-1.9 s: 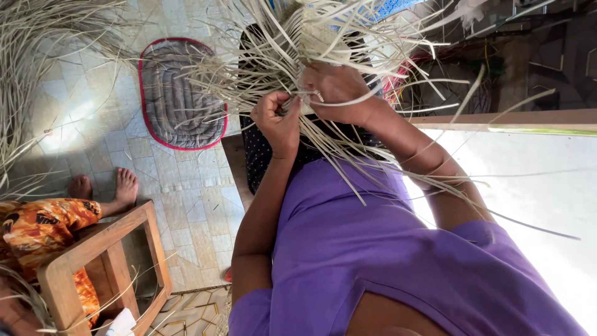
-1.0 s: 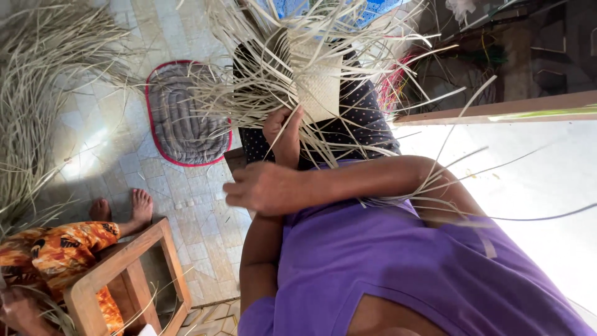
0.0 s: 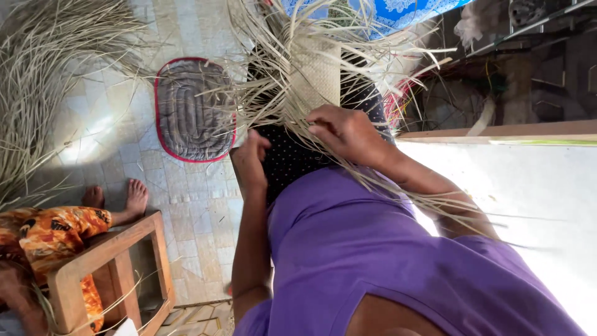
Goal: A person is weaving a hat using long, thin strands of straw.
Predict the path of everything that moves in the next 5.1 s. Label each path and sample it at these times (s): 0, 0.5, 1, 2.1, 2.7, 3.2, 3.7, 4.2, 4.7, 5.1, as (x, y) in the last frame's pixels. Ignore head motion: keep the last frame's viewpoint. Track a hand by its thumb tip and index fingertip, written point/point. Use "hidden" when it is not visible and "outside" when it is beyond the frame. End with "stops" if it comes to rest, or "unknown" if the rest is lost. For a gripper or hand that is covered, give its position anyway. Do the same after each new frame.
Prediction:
left hand: (262, 135)/(271, 141) (280, 86)/(280, 89) (294, 112)/(293, 121) (293, 114)/(293, 126) (290, 116)/(293, 120) (290, 116)/(292, 122) (290, 116)/(290, 123) (291, 120)/(294, 123) (295, 120)/(300, 122) (297, 119)/(299, 125)
right hand: (309, 132)/(306, 119) (317, 127)/(327, 114) (306, 124)/(305, 126) (302, 123)/(324, 146) (304, 114)/(304, 122) (306, 108)/(311, 115) (290, 113)/(288, 112) (302, 135)/(313, 142) (305, 129)/(315, 131) (291, 109)/(295, 114)

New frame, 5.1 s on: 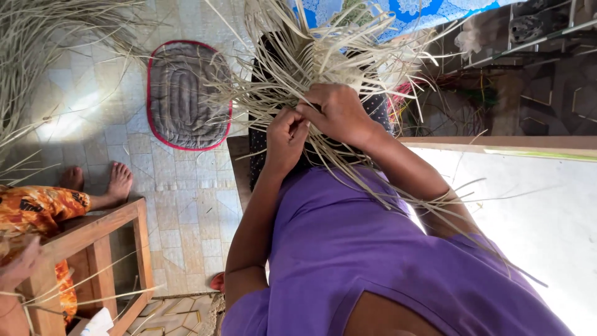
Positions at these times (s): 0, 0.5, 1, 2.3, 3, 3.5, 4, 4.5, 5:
partly woven straw hat: (326, 67) (326, 67) (327, 75) (327, 66) (323, 67) (327, 85) (325, 86) (328, 83) (328, 81)
left hand: (305, 118)/(306, 124) (302, 118)/(305, 122) (302, 117)/(306, 123) (306, 113)/(307, 117) (301, 107)/(300, 122) (308, 110)/(308, 118) (294, 89)/(291, 96) (219, 66)/(224, 70) (314, 110)/(302, 132)
right hand: (301, 108)/(305, 112) (308, 113)/(311, 109) (312, 135)/(317, 134) (313, 106)/(318, 95) (304, 103)/(306, 96) (391, 87)/(375, 128) (315, 135)/(334, 139) stops

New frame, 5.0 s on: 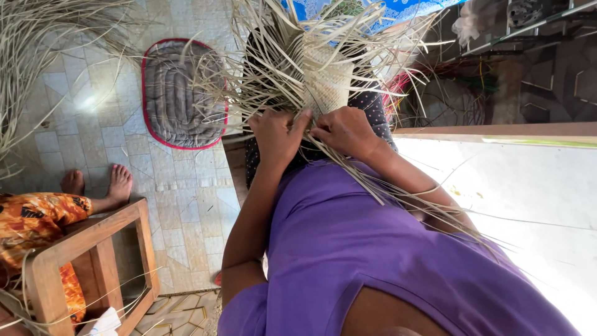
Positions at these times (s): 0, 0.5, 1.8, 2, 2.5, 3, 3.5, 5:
left hand: (308, 109)/(297, 132) (303, 105)/(298, 105) (295, 110)/(300, 113) (304, 108)/(306, 121) (269, 121)/(269, 109) (287, 111)/(286, 115) (297, 120)/(297, 123) (286, 128)/(295, 125)
right hand: (311, 131)/(327, 134) (311, 129)/(322, 130) (252, 168)/(251, 173) (258, 190)/(258, 194) (304, 116)/(325, 120) (304, 128)/(330, 139) (315, 125)/(316, 135) (299, 139)/(317, 144)

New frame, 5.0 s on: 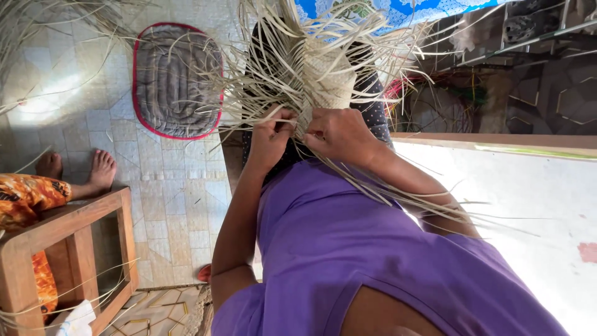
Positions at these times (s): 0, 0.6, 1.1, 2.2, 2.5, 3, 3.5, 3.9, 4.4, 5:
left hand: (290, 122)/(298, 120) (304, 121)/(309, 122) (305, 118)/(309, 122) (302, 114)/(305, 124) (300, 112)/(304, 120) (309, 113)/(310, 122) (303, 108)/(306, 120) (307, 112)/(308, 118) (299, 102)/(302, 118) (312, 103)/(304, 101)
right hand: (303, 134)/(321, 141) (318, 128)/(323, 124) (307, 110)/(308, 111) (312, 135)/(328, 129) (324, 126)/(331, 129) (312, 109)/(332, 115) (312, 102)/(318, 92) (306, 101)/(318, 100) (319, 116)/(325, 111) (334, 117)/(336, 128)

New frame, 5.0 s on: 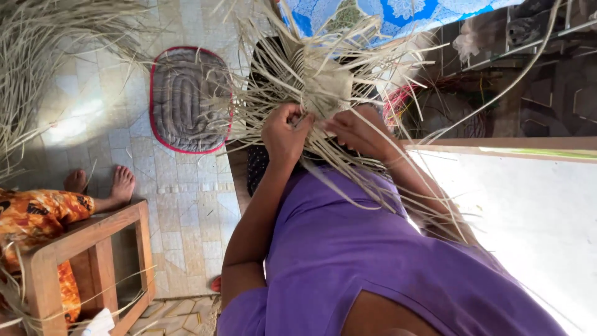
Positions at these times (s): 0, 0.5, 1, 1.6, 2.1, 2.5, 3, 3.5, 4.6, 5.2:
partly woven straw hat: (323, 82) (322, 95) (321, 92) (321, 91) (322, 81) (325, 77) (319, 86) (320, 90) (314, 99) (311, 107)
left hand: (309, 112)/(302, 111) (252, 61)/(250, 67) (257, 108)/(263, 118) (302, 112)/(293, 122) (307, 109)/(295, 117) (307, 105)/(300, 109) (303, 99)/(305, 113) (311, 103)/(310, 109) (306, 111)/(288, 129) (302, 120)/(288, 141)
right hand: (330, 125)/(333, 135) (316, 146)/(328, 149) (311, 145)/(330, 147) (314, 142)/(331, 144) (318, 108)/(302, 103) (315, 111)/(306, 101) (313, 97)/(318, 102) (350, 59)/(350, 62) (262, 196)/(272, 188) (297, 115)/(289, 95)

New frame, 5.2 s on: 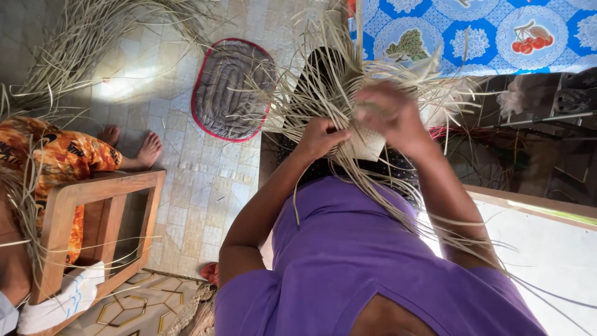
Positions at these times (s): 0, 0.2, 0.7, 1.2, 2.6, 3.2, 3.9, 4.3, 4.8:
partly woven straw hat: (364, 117) (369, 116) (376, 115) (416, 121) (375, 106) (374, 110) (362, 106) stops
left hand: (351, 127)/(332, 142) (357, 133)/(334, 149) (362, 146)/(354, 150) (394, 146)/(381, 151) (350, 134)/(346, 138) (354, 141)/(351, 148) (336, 136)/(336, 139) (349, 144)/(345, 148) (314, 158)/(315, 172)
right hand: (353, 120)/(350, 100) (372, 85)/(377, 66) (396, 63)/(387, 72) (481, 106)/(475, 111) (400, 134)/(408, 116) (396, 129)/(400, 103) (386, 120)/(381, 103) (391, 115)/(379, 91) (404, 129)/(414, 111)

